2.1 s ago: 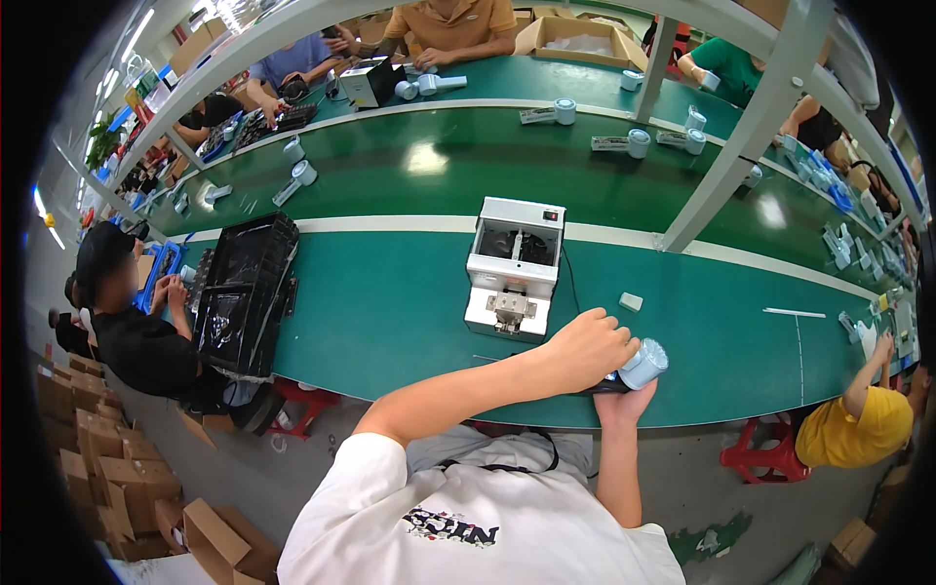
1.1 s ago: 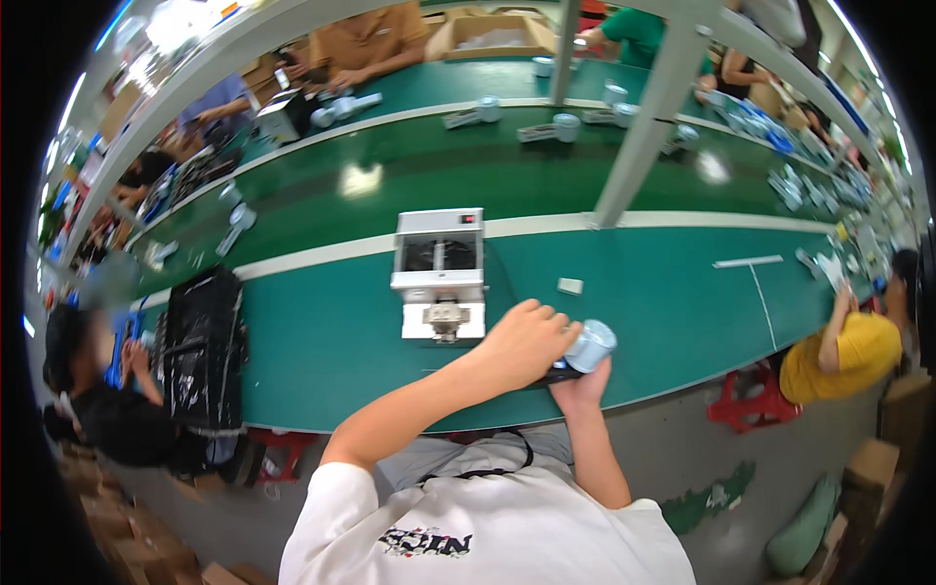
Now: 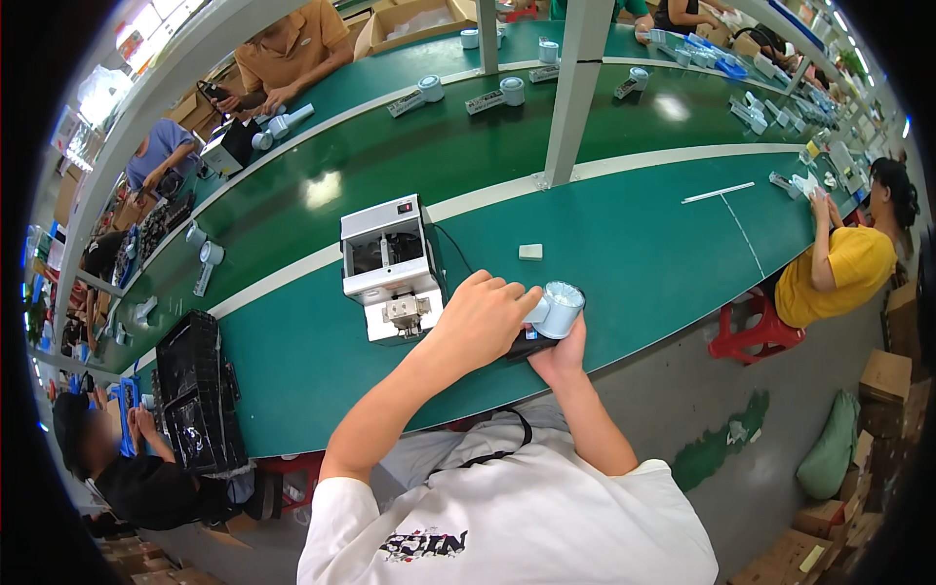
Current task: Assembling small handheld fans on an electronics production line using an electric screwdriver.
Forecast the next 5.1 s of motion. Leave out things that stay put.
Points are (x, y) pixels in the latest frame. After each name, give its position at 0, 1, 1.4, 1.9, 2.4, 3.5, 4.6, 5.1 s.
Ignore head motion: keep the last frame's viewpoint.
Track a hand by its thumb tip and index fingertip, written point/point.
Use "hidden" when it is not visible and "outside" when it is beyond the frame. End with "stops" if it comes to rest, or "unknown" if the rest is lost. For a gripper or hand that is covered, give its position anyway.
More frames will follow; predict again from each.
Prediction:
light blue handheld fan: (553, 310) (548, 304) (545, 303) (547, 303) (537, 298) (550, 292) stops
black electric screwdriver: (525, 345) (513, 346) (511, 346) (515, 345) (503, 343) (517, 338) stops
left hand: (514, 323)/(535, 292) (504, 311)/(532, 285) (505, 307)/(528, 282) (508, 309)/(529, 278) (514, 362)/(500, 328) (514, 355)/(512, 328) stops
right hand: (574, 297)/(547, 292) (584, 291)/(538, 289) (583, 291)/(537, 287) (587, 291)/(537, 287) (591, 290)/(542, 294) stops

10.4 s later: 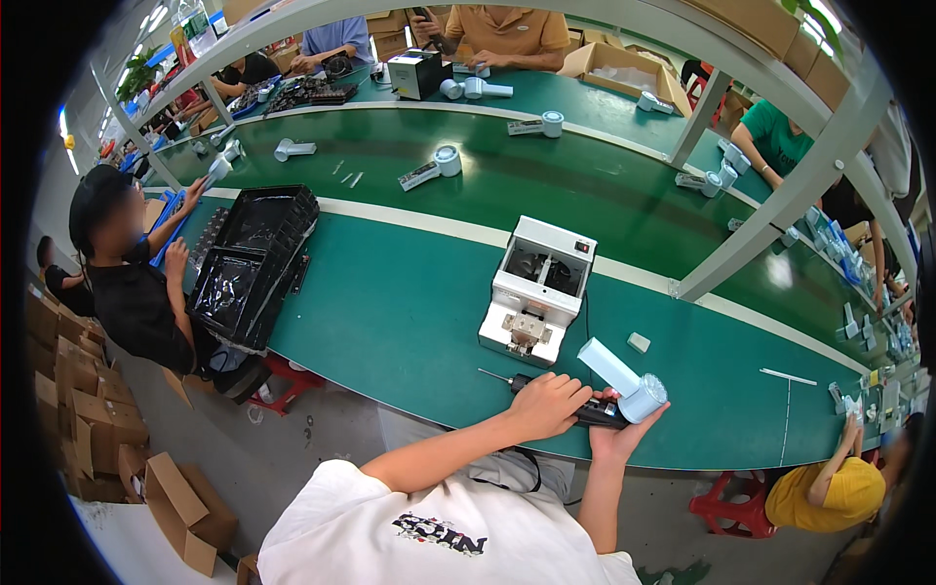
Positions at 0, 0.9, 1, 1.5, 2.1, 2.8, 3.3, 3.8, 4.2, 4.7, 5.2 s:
light blue handheld fan: (632, 388) (631, 388) (631, 388) (630, 388) (632, 386) (632, 392) (629, 394) (624, 393) (626, 385) (606, 378) (532, 358)
left hand: (570, 414)/(584, 395) (573, 413)/(580, 398) (573, 413)/(580, 398) (572, 414)/(580, 398) (573, 413)/(581, 397) (594, 394)/(622, 380) (585, 388)/(615, 369) (588, 381)/(623, 366) (597, 369)/(631, 361) (559, 378)/(591, 357) (498, 378)/(513, 349)
right hand: (670, 405)/(635, 383) (670, 405)/(633, 383) (670, 405)/(633, 383) (670, 405)/(634, 382) (671, 402)/(633, 382) (669, 404)/(640, 377) (659, 400)/(632, 379) (649, 397)/(628, 376) (642, 392)/(625, 374) (650, 391)/(622, 390) (614, 409)/(613, 379)

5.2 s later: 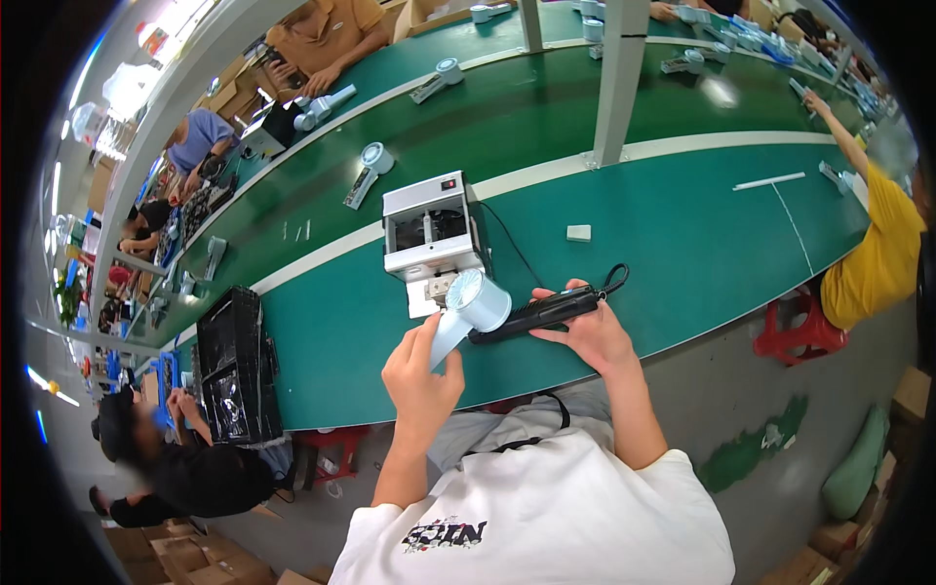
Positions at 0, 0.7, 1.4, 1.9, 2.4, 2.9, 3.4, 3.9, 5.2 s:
light blue handheld fan: (465, 313) (494, 309) (525, 312) (530, 307) (540, 311) (498, 334) (381, 316) (399, 298) (397, 304)
black electric screwdriver: (540, 313) (554, 317) (557, 300) (560, 289) (566, 278) (548, 297) (540, 308) stops
left hand: (447, 349)/(440, 316) (468, 345)/(464, 311) (489, 349)/(489, 311) (495, 343)/(496, 307) (500, 344)/(501, 308) (480, 364)/(470, 328) (370, 336)/(367, 329) (379, 316)/(377, 305) (398, 218)/(395, 205)
right hand: (581, 316)/(567, 286) (567, 284)/(547, 291) (565, 282)/(536, 283) (565, 283)/(535, 281) (573, 284)/(542, 286) (570, 281)/(542, 284) (568, 278)/(541, 286) (571, 276)/(544, 283) (587, 279)/(542, 284)

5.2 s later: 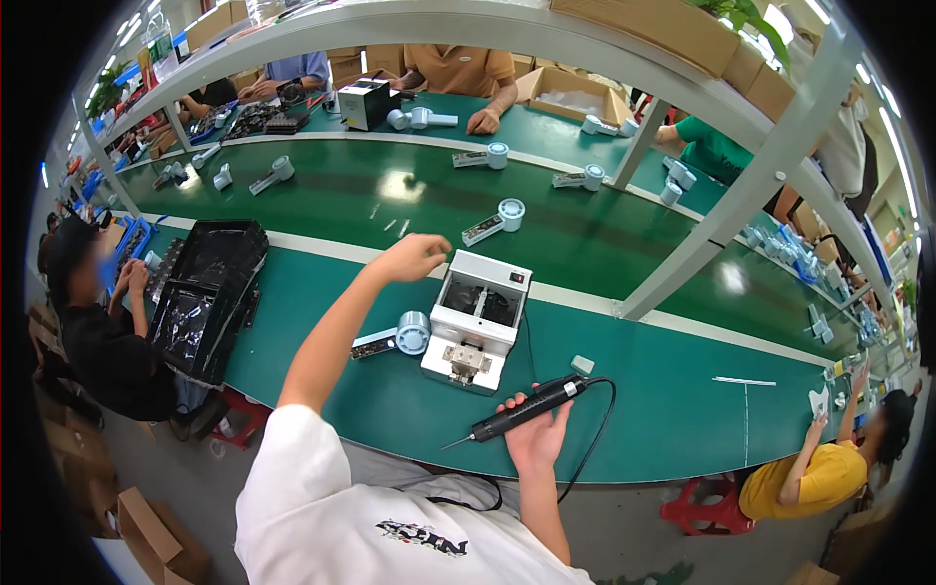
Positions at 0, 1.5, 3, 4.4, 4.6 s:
light blue handheld fan: (399, 336) (497, 211) (428, 391) (433, 396) (434, 395)
black electric screwdriver: (526, 409) (526, 406) (550, 331) (513, 331) (500, 319)
left hand: (445, 266)/(446, 252) (499, 222)/(491, 211) (433, 409)/(396, 378) (439, 416)/(403, 378) (440, 418)/(402, 381)
right hand: (575, 402)/(538, 389) (567, 401)/(531, 388) (623, 321)/(565, 262) (581, 332)/(506, 289) (558, 308)/(494, 289)

